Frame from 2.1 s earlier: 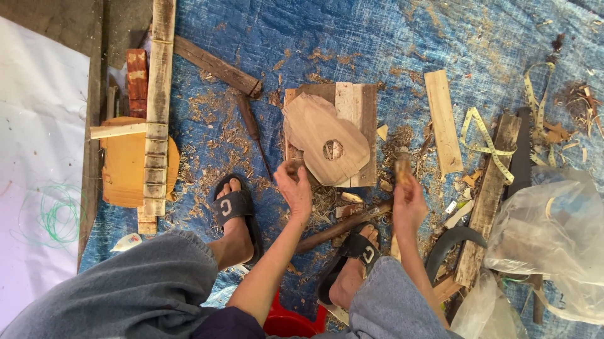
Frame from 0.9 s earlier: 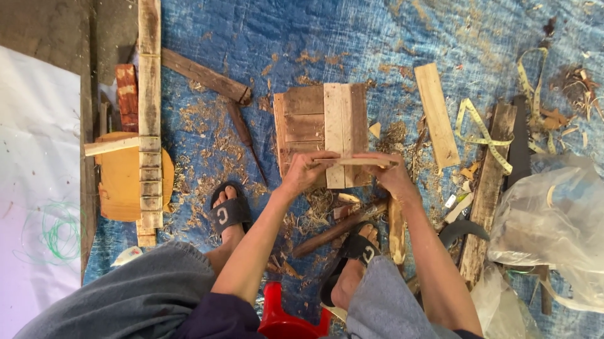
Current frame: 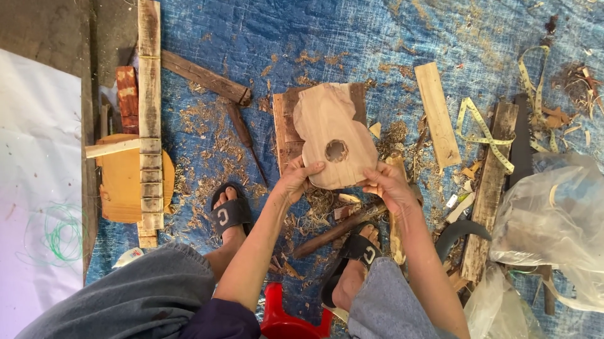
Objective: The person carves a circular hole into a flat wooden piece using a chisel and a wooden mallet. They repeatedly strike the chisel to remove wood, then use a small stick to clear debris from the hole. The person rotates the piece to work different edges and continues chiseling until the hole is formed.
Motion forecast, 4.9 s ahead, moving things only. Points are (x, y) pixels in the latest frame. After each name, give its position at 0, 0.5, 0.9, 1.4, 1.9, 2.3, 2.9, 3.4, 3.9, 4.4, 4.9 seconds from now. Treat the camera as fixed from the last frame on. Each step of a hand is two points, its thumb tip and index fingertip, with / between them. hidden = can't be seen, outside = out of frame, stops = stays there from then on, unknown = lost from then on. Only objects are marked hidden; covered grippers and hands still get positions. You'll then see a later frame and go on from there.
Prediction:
guitar-shaped flat wooden piece with a hole: (333, 136) (330, 139) (345, 130) (354, 162) (348, 128) (352, 136) (355, 132) (361, 130) (397, 154) (439, 171) (416, 175)
left hand: (326, 162)/(322, 156) (323, 161)/(320, 157) (330, 161)/(329, 155) (331, 164)/(341, 159) (330, 156)/(326, 149) (348, 180)/(345, 172) (359, 187)/(352, 177) (368, 198)/(352, 174) (397, 244)/(386, 218) (405, 248)/(399, 231) (378, 226)/(376, 214)
right hand: (362, 170)/(362, 168) (354, 180)/(360, 165) (363, 168)/(382, 141) (369, 158)/(375, 161) (366, 162)/(368, 160) (370, 162)/(370, 161) (366, 167)/(367, 162) (369, 179)/(371, 172) (388, 220)/(392, 208) (417, 241)/(417, 238) (410, 224)/(417, 200)

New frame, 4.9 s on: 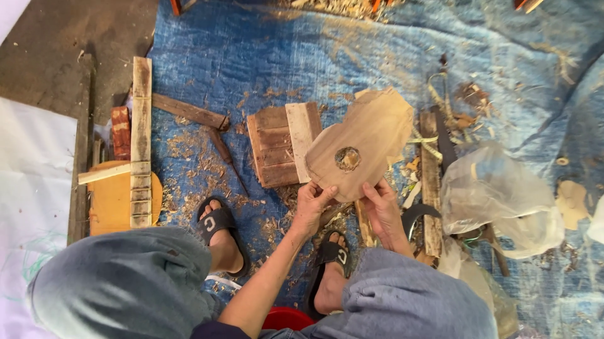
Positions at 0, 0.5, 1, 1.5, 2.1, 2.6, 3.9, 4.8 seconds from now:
guitar-shaped flat wooden piece with a hole: (360, 145) (315, 147) (310, 145) (320, 141) (316, 140) (303, 130) (294, 146) (291, 145)
rough wooden club mallet: (364, 218) (364, 218) (364, 218) (364, 218) (364, 218) (364, 218) (362, 196) (362, 197)
left hand: (339, 185)/(337, 180) (301, 170)/(301, 167) (298, 172)/(297, 164) (315, 172)/(305, 160) (310, 170)/(308, 162) (312, 165)/(306, 159) (286, 169)/(287, 174) (319, 174)/(306, 153)
right hand: (362, 182)/(365, 166) (328, 170)/(328, 162) (325, 165)/(323, 162) (331, 168)/(328, 162) (342, 160)/(338, 156) (322, 174)/(323, 177) (357, 195)/(356, 200) (359, 215)/(369, 209)

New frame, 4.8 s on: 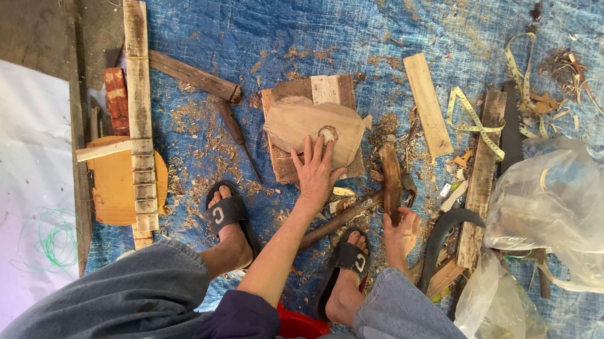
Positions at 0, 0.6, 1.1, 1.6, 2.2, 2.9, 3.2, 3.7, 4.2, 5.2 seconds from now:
rough wooden club mallet: (392, 189) (405, 192) (420, 207) stops
chisel with dark wooden handle: (240, 140) (240, 140) (240, 140) (240, 140) (240, 140) (232, 140) (225, 146) (241, 132) (236, 141) (236, 141)
left hand: (345, 170)/(331, 143) (346, 170)/(331, 142) (345, 170)/(331, 142) (346, 170)/(332, 142) (256, 140)/(244, 130) (239, 138)/(230, 137) (229, 132)/(225, 138) (245, 118)/(231, 115) (276, 110)/(274, 97) (274, 124)/(268, 120)
right hand: (387, 215)/(400, 211) (387, 205)/(403, 204) (400, 222)/(422, 222) (401, 223)/(427, 221) (399, 222)/(426, 221) (400, 221)/(427, 220) (400, 221)/(427, 220) (409, 216)/(437, 213) (360, 140)/(368, 129) (352, 140)/(354, 138)

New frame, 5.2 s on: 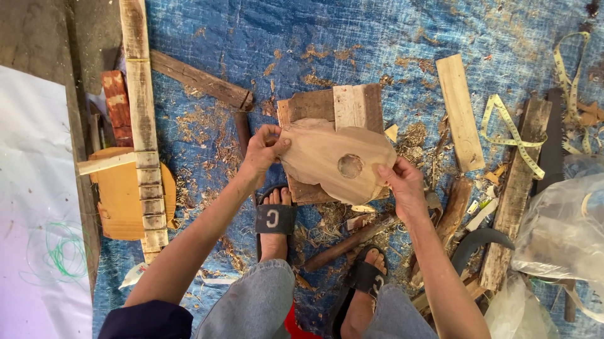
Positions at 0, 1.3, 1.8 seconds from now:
left hand: (290, 140)/(284, 134) (277, 132)/(280, 125) (289, 138)/(295, 130)
right hand: (378, 164)/(380, 160) (382, 179)/(377, 189) (387, 183)/(377, 183)

